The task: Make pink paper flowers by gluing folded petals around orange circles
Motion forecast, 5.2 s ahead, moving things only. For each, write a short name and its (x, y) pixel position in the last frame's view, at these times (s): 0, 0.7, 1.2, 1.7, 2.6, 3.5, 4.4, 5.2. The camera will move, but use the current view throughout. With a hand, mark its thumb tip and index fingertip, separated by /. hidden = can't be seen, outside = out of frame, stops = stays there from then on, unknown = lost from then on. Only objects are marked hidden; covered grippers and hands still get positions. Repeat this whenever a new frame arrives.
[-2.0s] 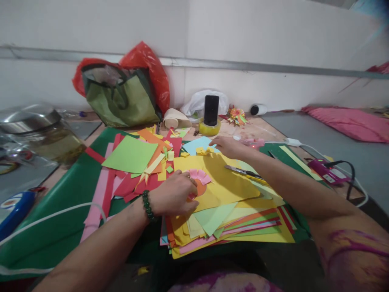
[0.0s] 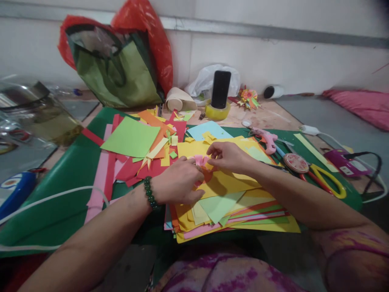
right hand: (211, 161)/(208, 158) (212, 162)/(208, 160) (215, 155)/(215, 153) (213, 163)/(212, 157) (211, 165)/(210, 158) (211, 159)/(214, 156) (207, 165)/(205, 146) (212, 158)/(210, 143)

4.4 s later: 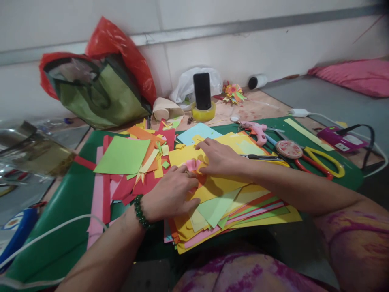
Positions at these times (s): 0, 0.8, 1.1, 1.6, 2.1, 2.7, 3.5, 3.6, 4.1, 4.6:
folded yellow paper petal: (201, 168) (201, 169) (200, 168) (202, 164) (201, 173) (200, 174) (201, 172) (201, 172) (203, 170) (202, 179)
left hand: (199, 199)/(193, 196) (197, 199)/(192, 197) (198, 199)/(193, 195) (198, 200)/(192, 196) (198, 200)/(191, 197) (198, 200)/(192, 196) (196, 199)/(193, 195) (196, 197)/(193, 194) (193, 191)/(191, 193) (198, 187)/(193, 185)
right hand: (201, 169)/(196, 151) (203, 161)/(199, 147) (202, 169)/(198, 156) (201, 166)/(195, 158) (204, 172)/(201, 174) (206, 172)/(202, 175) (213, 169)/(202, 172) (215, 164)/(206, 167) (216, 162)/(207, 162) (221, 171)/(202, 164)

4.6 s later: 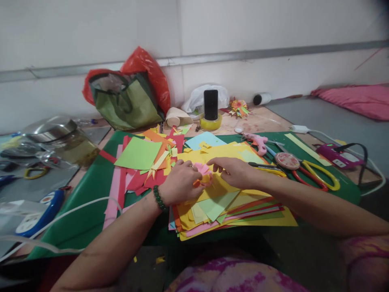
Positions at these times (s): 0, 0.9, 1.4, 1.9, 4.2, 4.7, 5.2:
pink hot glue gun: (259, 142) (260, 142) (285, 118) (220, 160) (218, 151) (246, 130) (231, 136)
left hand: (202, 184)/(197, 184) (201, 193)/(195, 193) (200, 197)/(194, 194) (201, 196)/(200, 190) (201, 199)/(199, 192) (201, 199)/(193, 194) (201, 200)/(192, 194)
right hand: (223, 173)/(207, 166) (260, 140)/(272, 150) (274, 134)/(280, 131) (221, 174)/(240, 171) (224, 160)/(232, 168) (241, 138)/(253, 146) (227, 141)/(233, 147)

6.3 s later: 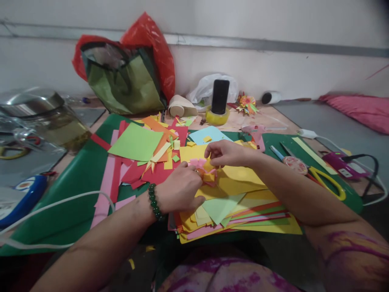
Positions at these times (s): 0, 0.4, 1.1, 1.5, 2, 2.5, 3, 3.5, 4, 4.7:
folded yellow paper petal: (208, 165) (207, 169) (207, 171) (208, 169) (208, 172) (208, 169) (208, 170) (207, 169) (208, 174) (209, 178)
right hand: (213, 165)/(207, 161) (210, 167)/(209, 167) (212, 166)/(210, 169) (212, 166)/(209, 169) (209, 168)/(207, 168) (205, 172)/(204, 164) (208, 163)/(206, 155) (205, 171)/(202, 156) (208, 170)/(206, 174) (215, 154)/(210, 155)

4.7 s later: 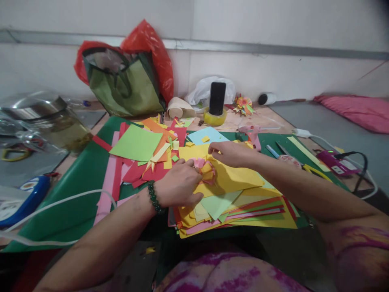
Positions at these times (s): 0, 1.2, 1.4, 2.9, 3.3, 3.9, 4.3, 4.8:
left hand: (202, 194)/(195, 188) (189, 180)/(192, 184) (192, 182)/(193, 185) stops
right hand: (213, 153)/(208, 154) (238, 143)/(237, 144) (249, 144)/(267, 153) unknown

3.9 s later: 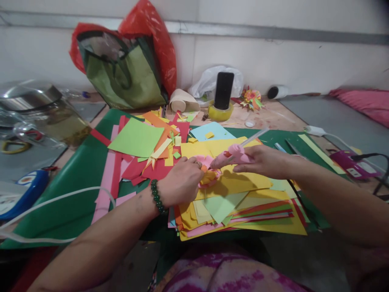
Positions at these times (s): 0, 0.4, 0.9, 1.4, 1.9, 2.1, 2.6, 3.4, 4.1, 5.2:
pink hot glue gun: hidden (259, 122) (253, 128) stops
folded yellow paper petal: (224, 160) (224, 160) (224, 160) (222, 159) (237, 148) (232, 147) (228, 150) (208, 167) (208, 166) (212, 165)
left hand: (196, 183)/(198, 183) (195, 183)/(196, 185) (195, 183)/(196, 185) (196, 182)/(196, 183) (197, 182)/(196, 182) (198, 182)/(196, 183) (198, 182)/(195, 183) (197, 180)/(198, 179) (196, 180)/(202, 175) (195, 178)/(201, 173)

